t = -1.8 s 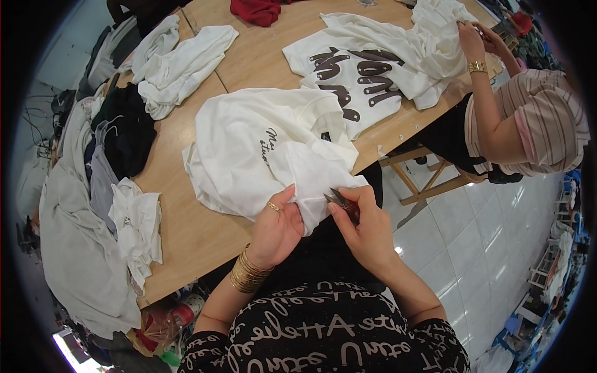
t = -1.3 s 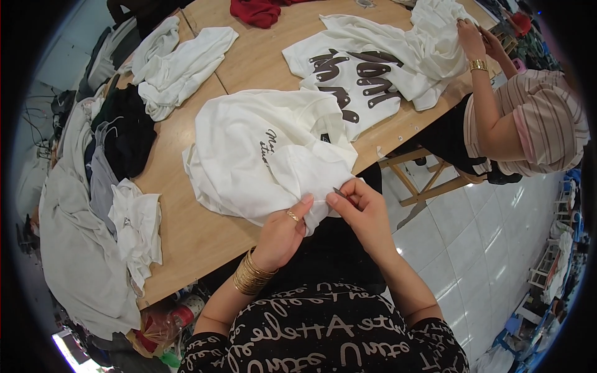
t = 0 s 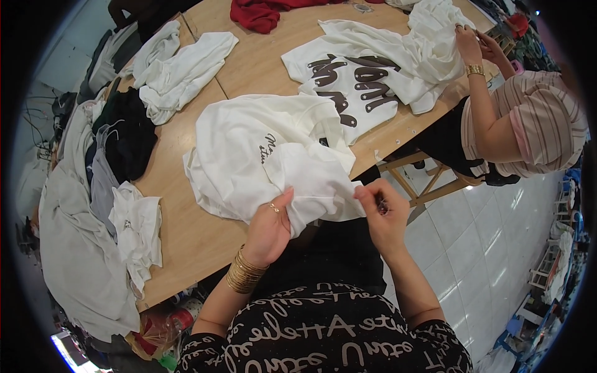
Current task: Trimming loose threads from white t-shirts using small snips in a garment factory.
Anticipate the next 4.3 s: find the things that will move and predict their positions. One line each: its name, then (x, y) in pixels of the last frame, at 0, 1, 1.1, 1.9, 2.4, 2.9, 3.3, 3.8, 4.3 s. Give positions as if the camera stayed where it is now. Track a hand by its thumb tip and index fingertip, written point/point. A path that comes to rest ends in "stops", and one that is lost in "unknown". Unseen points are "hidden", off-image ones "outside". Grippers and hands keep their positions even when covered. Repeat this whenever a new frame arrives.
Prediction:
white t-shirt with small black script: (272, 162) (265, 160) (265, 160) (268, 160) (254, 155) (259, 155) (252, 162) (263, 156) (260, 138)
small red thread snips: (381, 202) (395, 173) (394, 170) (355, 195) (385, 155) (374, 152) (388, 164) (362, 191) (355, 86)
left hand: (285, 190)/(301, 179) (253, 182)/(256, 171) (257, 182)/(259, 172) (219, 185)/(229, 190) (208, 174)/(218, 170) (223, 175)/(238, 170) (237, 185)/(251, 179) (242, 186)/(250, 183) (189, 163)/(194, 155)
right hand: (356, 192)/(358, 186) (370, 176)/(371, 178) (374, 171)/(376, 172) (341, 196)/(345, 182) (362, 150)/(363, 145) (354, 152)/(355, 153) (378, 159)/(378, 153) (347, 192)/(349, 171) (339, 92)/(340, 72)

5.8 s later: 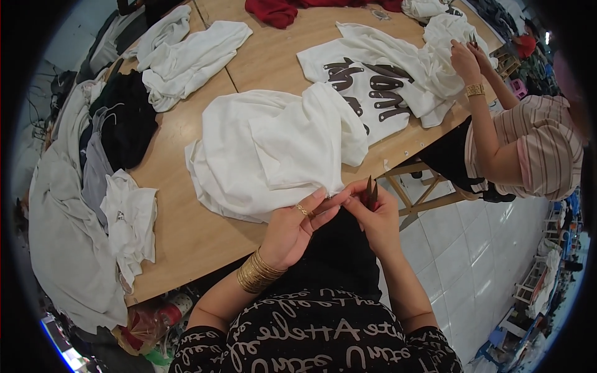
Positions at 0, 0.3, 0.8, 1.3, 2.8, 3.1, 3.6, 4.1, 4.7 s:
small red thread snips: (371, 195) (384, 204) (353, 206) (384, 204) (342, 212) (341, 209) (344, 212) (364, 204) (364, 202)
right hand: (344, 196)/(345, 193) (362, 203)/(364, 189) (339, 200)/(346, 190) (370, 199)/(356, 196) (349, 200)/(334, 214) (345, 196)/(334, 208) (341, 196)/(338, 205) (344, 197)/(350, 195) (346, 194)/(351, 188)

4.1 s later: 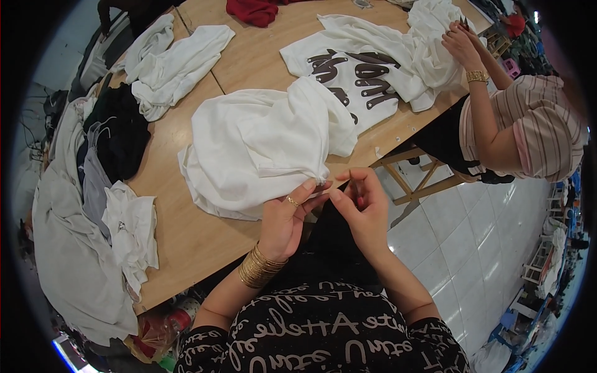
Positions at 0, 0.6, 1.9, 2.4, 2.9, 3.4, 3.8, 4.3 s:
small red thread snips: (355, 193) (355, 191) (335, 210) (335, 212) (336, 212) (337, 211) (340, 206) (343, 213)
right hand: (333, 188)/(340, 185) (336, 185)/(341, 177) (341, 192)/(325, 212) (342, 196)/(327, 215) unknown

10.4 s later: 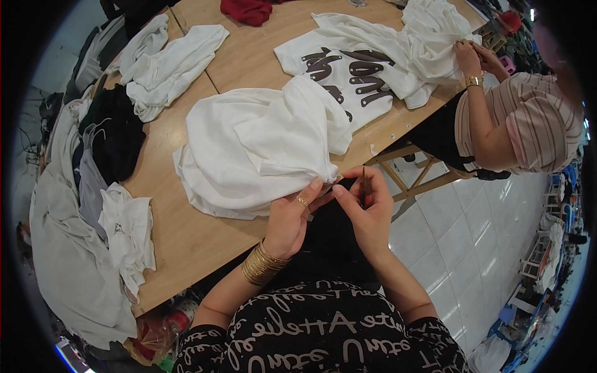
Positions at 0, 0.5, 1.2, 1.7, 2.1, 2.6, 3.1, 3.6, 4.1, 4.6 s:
small red thread snips: (365, 189) (359, 186) (340, 206) (339, 204) stops
left hand: (316, 179)/(326, 171) (314, 180)/(325, 170) (313, 181)/(326, 171) (315, 182)/(327, 172) (310, 181)/(327, 176) (310, 179)/(326, 171) (308, 180)/(327, 176) (312, 178)/(324, 183) stops
right hand: (338, 188)/(347, 178) (343, 180)/(354, 169) (343, 189)/(331, 209) (342, 187)/(330, 207) (343, 183)/(331, 203) (342, 185)/(329, 206) (341, 183)/(328, 204) (340, 180)/(327, 199) (340, 183)/(329, 204) (342, 185)/(329, 205)

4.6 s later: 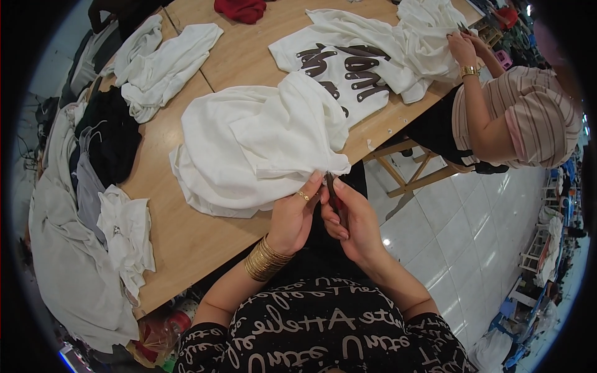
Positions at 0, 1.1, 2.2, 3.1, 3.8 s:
small red thread snips: (335, 198) (336, 197) (340, 202) (337, 198) (354, 190)
left hand: (316, 174)/(323, 179) (317, 177)/(325, 182) (314, 179)/(325, 180) (313, 183)/(324, 191) (307, 173)/(333, 167)
right hand: (340, 181)/(327, 202) (342, 180)/(330, 199) (344, 184)/(330, 202) (342, 180)/(330, 201) (343, 184)/(350, 174)

